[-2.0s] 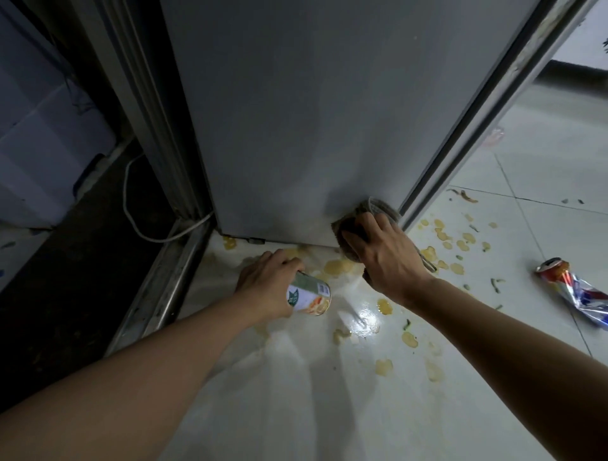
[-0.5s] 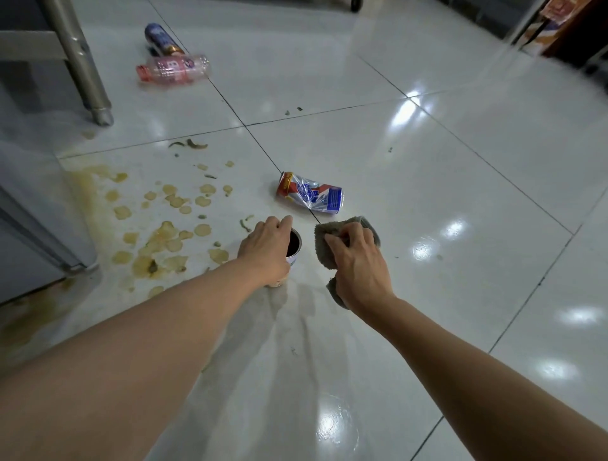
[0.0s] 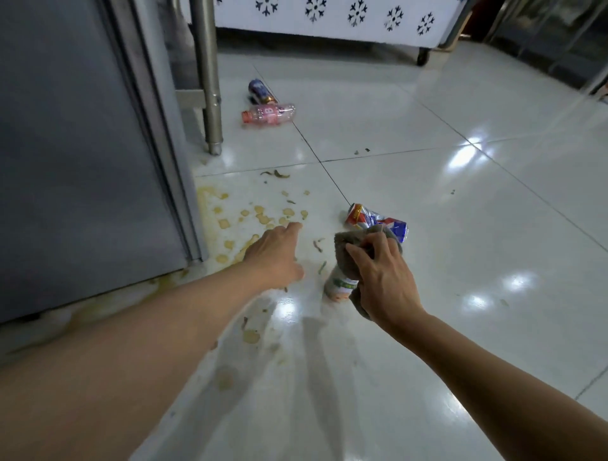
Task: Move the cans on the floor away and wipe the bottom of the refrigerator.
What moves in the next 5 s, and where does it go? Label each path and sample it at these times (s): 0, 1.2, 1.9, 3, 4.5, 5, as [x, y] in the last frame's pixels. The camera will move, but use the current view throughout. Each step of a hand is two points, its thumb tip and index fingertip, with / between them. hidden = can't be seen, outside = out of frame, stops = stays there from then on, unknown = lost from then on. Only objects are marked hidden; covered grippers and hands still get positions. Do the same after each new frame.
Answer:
gray cleaning rag: [363, 253] outside outside [40, 290] [187, 255] [173, 163]
left hand: [303, 268]/[299, 217] outside outside outside [73, 290]/[104, 260] [68, 244]/[101, 229]
right hand: [358, 299]/[353, 255] outside outside [86, 294]/[10, 319] [215, 256]/[180, 279] [192, 188]/[153, 179]

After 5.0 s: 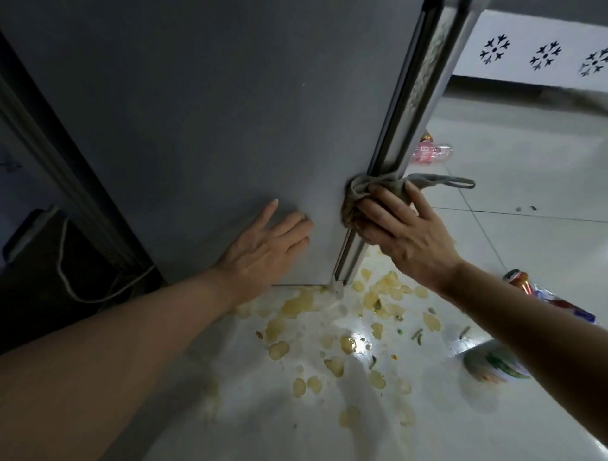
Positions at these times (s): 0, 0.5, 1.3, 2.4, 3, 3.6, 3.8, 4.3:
gray cleaning rag: [375, 195] [355, 271] [406, 204] hidden outside [426, 66] [410, 115] [361, 229]
left hand: [284, 247]/[298, 237] [283, 253]/[297, 246] [294, 193]/[322, 171] unknown
right hand: [383, 221]/[354, 206] [374, 281]/[338, 279] [389, 222]/[383, 196] unknown

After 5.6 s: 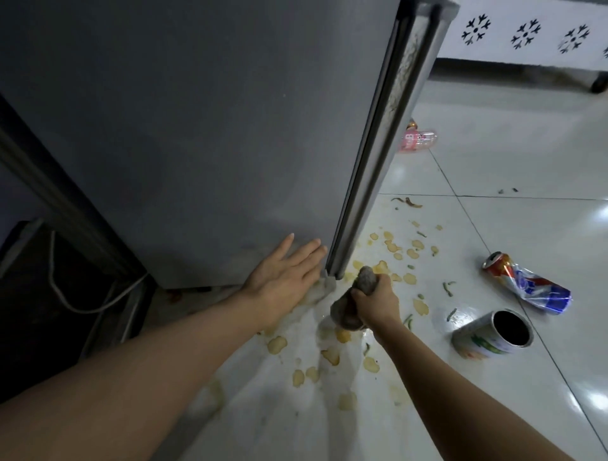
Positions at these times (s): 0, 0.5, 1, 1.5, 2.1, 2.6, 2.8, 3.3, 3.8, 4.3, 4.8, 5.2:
gray cleaning rag: [353, 300] [464, 293] hidden hidden hidden outside hidden hidden outside outside outside outside
left hand: [299, 276]/[325, 250] [362, 263]/[414, 211] unknown
right hand: [356, 289]/[370, 279] [472, 274]/[473, 252] unknown

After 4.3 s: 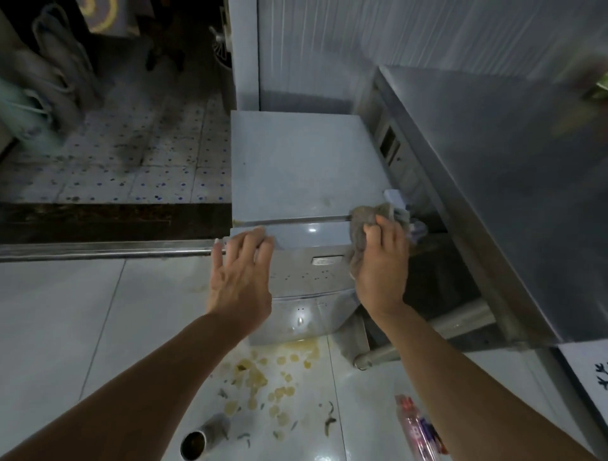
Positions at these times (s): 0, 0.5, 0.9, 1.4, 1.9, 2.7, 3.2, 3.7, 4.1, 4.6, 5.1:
gray cleaning rag: [376, 231] [382, 238] [400, 240] [379, 261] [329, 274] [264, 269] [237, 252] [243, 287] [284, 283] [329, 281] [379, 267]
left hand: [251, 293]/[266, 244] [265, 270]/[262, 238] [274, 263]/[263, 237] [256, 276]/[241, 251] [260, 290]/[240, 264] [245, 302]/[218, 273] [219, 298]/[193, 271] [208, 319]/[187, 293] [248, 309]/[231, 280] [262, 303]/[232, 283] [264, 300]/[234, 282]
right hand: [351, 252]/[365, 229] [384, 239]/[388, 228] [400, 242]/[411, 232] [367, 261]/[378, 250] [314, 279]/[323, 265] [266, 275]/[249, 273] [237, 266]/[226, 253] [245, 301]/[233, 294] [276, 294]/[264, 285] [311, 287]/[327, 273] [359, 267]/[401, 255]

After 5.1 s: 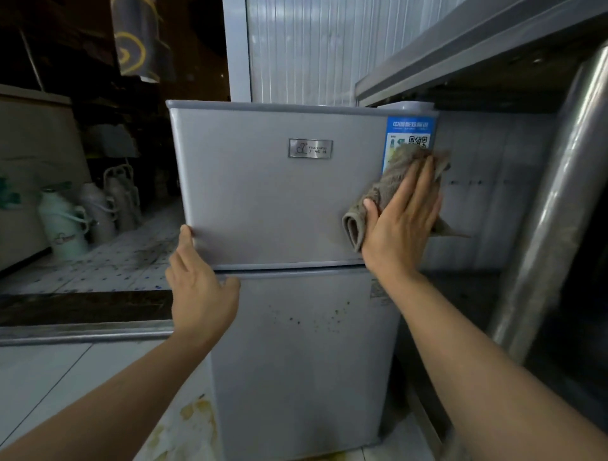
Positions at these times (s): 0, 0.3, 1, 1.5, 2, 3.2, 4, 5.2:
gray cleaning rag: [394, 192] [386, 301] [365, 296] [286, 295] [215, 271] [279, 353] [374, 300] [349, 379]
left hand: [232, 275]/[185, 225] [229, 290]/[188, 236] [218, 318]/[187, 257] [210, 324]/[188, 253] [199, 328]/[182, 261] [219, 359]/[200, 306] [233, 363]/[199, 310] [233, 405]/[205, 347]
right hand: [365, 197]/[419, 162] [367, 299]/[418, 281] [341, 285]/[378, 264] [269, 297]/[269, 269] [201, 298]/[183, 265] [283, 364]/[250, 359] [348, 304]/[377, 273] [318, 376]/[353, 350]

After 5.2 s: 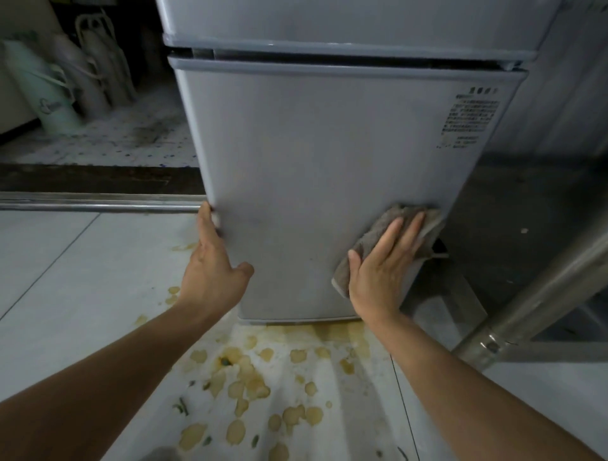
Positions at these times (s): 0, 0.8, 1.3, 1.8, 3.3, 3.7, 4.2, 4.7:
gray cleaning rag: [388, 245] [287, 190] [239, 174] [237, 249] [312, 280] [319, 310] [363, 298] [391, 276]
left hand: [247, 263]/[208, 195] [224, 265]/[208, 210] [194, 271]/[176, 221] [183, 290]/[169, 248] [254, 274]/[229, 264] [252, 274]/[226, 264] stops
right hand: [348, 242]/[398, 212] [276, 205]/[243, 177] [239, 200]/[198, 176] [228, 279]/[225, 272] [317, 291]/[279, 285] [344, 322]/[296, 316] [349, 309]/[342, 281] [374, 279]/[418, 262]

